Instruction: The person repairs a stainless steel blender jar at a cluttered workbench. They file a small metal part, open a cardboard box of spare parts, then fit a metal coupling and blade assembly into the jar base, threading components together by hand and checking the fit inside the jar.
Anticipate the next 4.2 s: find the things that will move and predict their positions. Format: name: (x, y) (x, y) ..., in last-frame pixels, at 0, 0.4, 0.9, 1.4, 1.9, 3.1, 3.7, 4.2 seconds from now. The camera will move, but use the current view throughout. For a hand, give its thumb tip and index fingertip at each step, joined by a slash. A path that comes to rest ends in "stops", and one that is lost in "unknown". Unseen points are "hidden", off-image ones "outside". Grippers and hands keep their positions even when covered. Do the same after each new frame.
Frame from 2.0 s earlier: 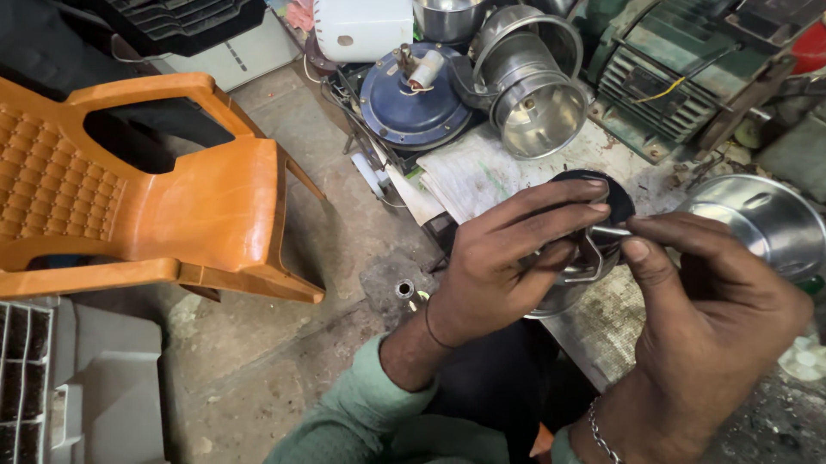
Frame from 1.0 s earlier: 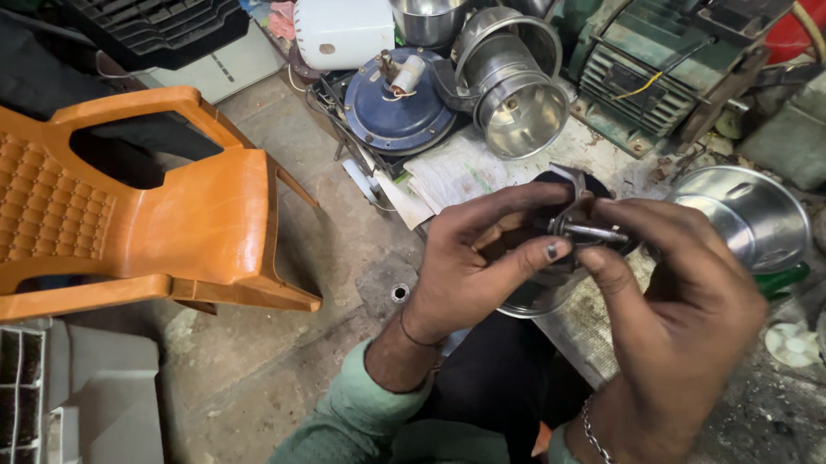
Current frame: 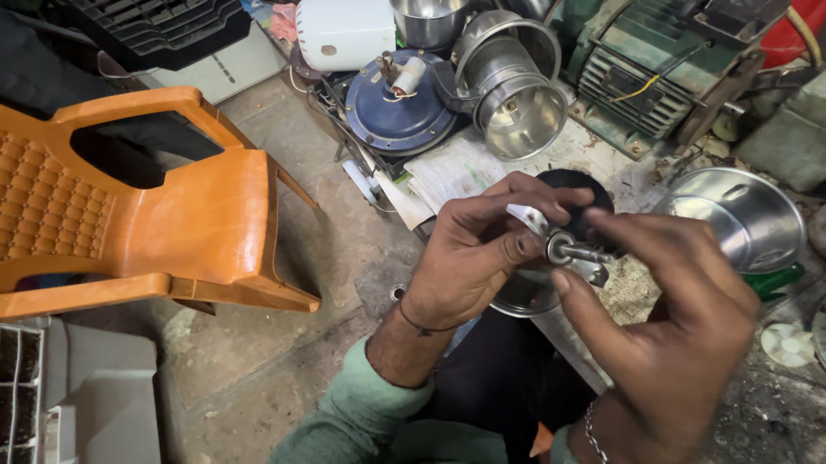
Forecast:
steel blender jar with black base: (545, 260) (545, 260) (545, 260) (545, 260) (545, 260) (627, 236) (561, 256) (553, 266)
metal blade assembly with shaft: (561, 246) (563, 249) (561, 245) (562, 245) (547, 236) hidden hidden hidden
left hand: (540, 242)/(555, 231) (541, 244)/(557, 233) (539, 246)/(554, 229) (545, 249)/(553, 232) (534, 237)/(547, 212) (509, 221)/(524, 197) (516, 216)/(544, 194) (539, 222)/(580, 211)
right hand: (556, 273)/(596, 224) (561, 273)/(592, 222) (551, 278)/(590, 221) (547, 281)/(592, 226) (544, 272)/(617, 209) (714, 281)/(777, 229) (592, 306)/(775, 256) (573, 319)/(745, 261)

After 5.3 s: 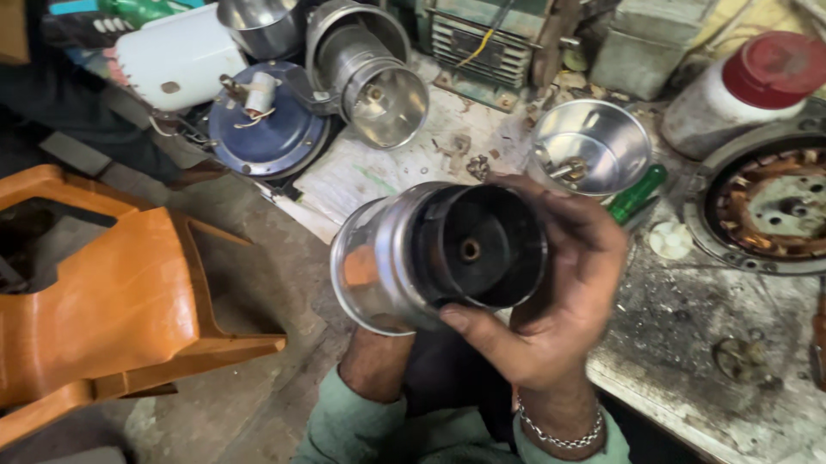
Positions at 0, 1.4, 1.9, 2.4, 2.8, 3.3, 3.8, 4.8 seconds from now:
steel blender jar with black base: (429, 255) (512, 303) (543, 258) (569, 255) (577, 249) (552, 255) (539, 253) (566, 283)
round blue-grey coupler: hidden hidden hidden (452, 278) (469, 274) (573, 300) (799, 326) (809, 332)
left hand: (418, 220)/(446, 196) (505, 287)/(537, 267) (540, 244)/(563, 223) (538, 243)/(564, 221) (454, 259)/(473, 300) (538, 222)/(559, 210) (553, 228)/(578, 214) (579, 275)/(600, 265)
right hand: (448, 311)/(556, 206) (643, 291)/(625, 249) (646, 276)/(652, 239) (613, 294)/(690, 241) (507, 320)/(496, 276) (581, 342)/(620, 318) (780, 351)/(816, 337) (677, 344)/(692, 318)

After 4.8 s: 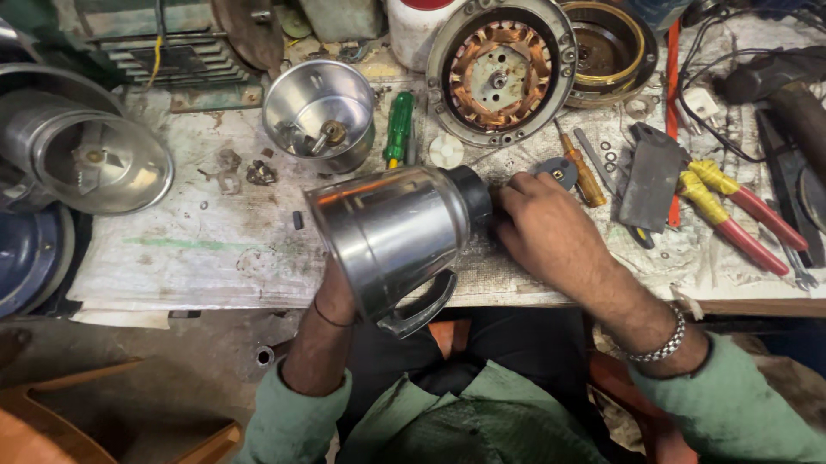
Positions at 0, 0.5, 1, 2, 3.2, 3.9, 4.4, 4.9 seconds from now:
steel blender jar with black base: (394, 235) (458, 239) (446, 243) (469, 225) (469, 225) (469, 225) (463, 230) (469, 232)
metal blade assembly with shaft: hidden hidden hidden (410, 268) (511, 262) (416, 245) (416, 229) (463, 228)
left hand: (407, 219)/(421, 200) (451, 244)/(458, 223) (458, 252)/(459, 216) (424, 296)/(422, 250) (528, 300)/(517, 224) (425, 267)/(417, 218) (424, 241)/(430, 216) (475, 244)/(481, 208)
right hand: (506, 231)/(505, 204) (565, 208)/(563, 188) (527, 232)/(529, 217) (565, 245)/(577, 223) (535, 275)/(540, 244) (507, 301)/(532, 195) (505, 295)/(506, 169) (536, 269)/(526, 177)

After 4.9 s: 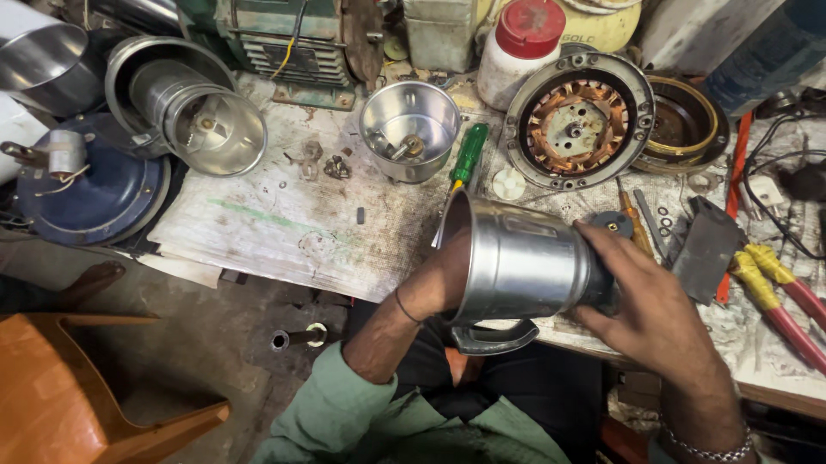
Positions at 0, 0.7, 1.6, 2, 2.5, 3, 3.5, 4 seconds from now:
steel blender jar with black base: (523, 262) (584, 301) (511, 278) (494, 282) (491, 283) (440, 278) (467, 271) (476, 264)
metal blade assembly with shaft: (515, 257) (617, 274) (552, 279) (532, 281) (527, 275) (491, 272) (507, 266) (509, 258)
left hand: (518, 277)/(530, 245) (567, 290)/(573, 274) (497, 281)/(517, 262) (470, 264)/(489, 243) (463, 259)/(481, 239) (423, 242)/(437, 221) (454, 226)/(468, 209) (469, 224)/(483, 208)
right hand: (574, 314)/(583, 224) (624, 320)/(637, 227) (586, 351)/(627, 225) (541, 362)/(589, 208) (536, 337)/(592, 212) (569, 300)/(604, 226) (672, 246)/(678, 209) (664, 240)/(664, 225)

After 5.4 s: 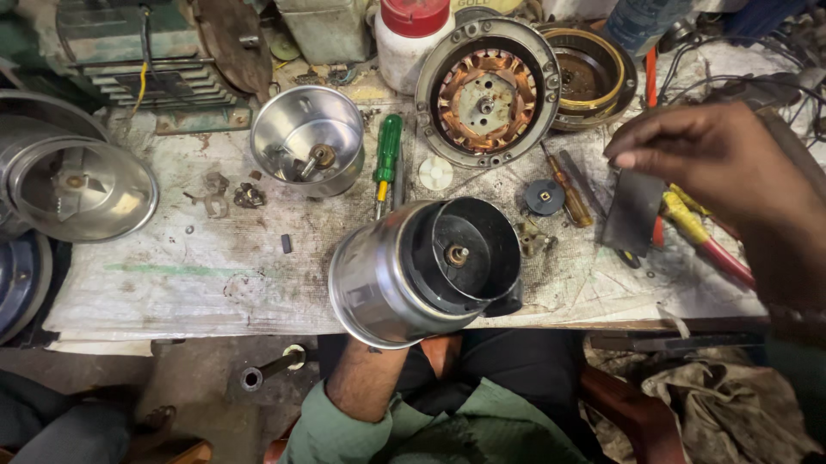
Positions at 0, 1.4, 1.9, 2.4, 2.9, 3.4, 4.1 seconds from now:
steel blender jar with black base: (419, 272) (422, 267) (423, 268) (425, 268) (425, 264) (474, 227) (525, 223)
left hand: (408, 227)/(421, 208) (421, 221)/(435, 205) (422, 222)/(436, 206) (421, 220)/(436, 205) (422, 218)/(438, 200) (468, 216)/(493, 195) (462, 230)/(459, 179)
right hand: (619, 161)/(608, 153) (506, 270)/(492, 246) (509, 271)/(493, 244) (518, 280)/(500, 254) (514, 260)/(512, 236) (587, 244)/(572, 192) (619, 215)/(593, 235)

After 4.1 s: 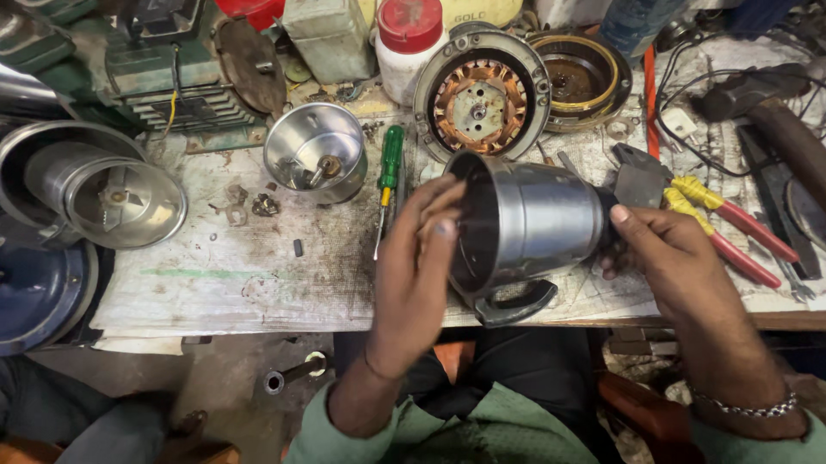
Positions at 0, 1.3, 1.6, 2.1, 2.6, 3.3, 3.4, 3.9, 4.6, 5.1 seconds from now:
steel blender jar with black base: (529, 226) (445, 204) (445, 204) (451, 206) (465, 212) (454, 213) (447, 210) (435, 209) (444, 210) (483, 222)
worn round metal coupling: hidden (554, 258) (578, 231) (581, 234) (581, 234) (581, 234) (581, 234) (581, 234) (581, 234) hidden
flat grey sharpening stone: (640, 184) (640, 184) (640, 184) (694, 157) (691, 135) (696, 124) stops
left hand: (455, 229)/(453, 182) (472, 269)/(424, 143) (473, 268)/(425, 145) (476, 273)/(434, 150) (488, 280)/(461, 161) (476, 284)/(440, 165) (469, 283)/(428, 162) (462, 280)/(411, 159) (468, 282)/(420, 163) (502, 284)/(476, 180)
right hand: (622, 214)/(599, 234) (527, 264)/(551, 237) (599, 245)/(613, 213) (647, 209)/(675, 188) (664, 195)/(662, 181) (617, 195)/(620, 182) (619, 191)/(619, 181) (622, 189)/(619, 180) (639, 186)/(626, 181) (582, 257)/(578, 238)

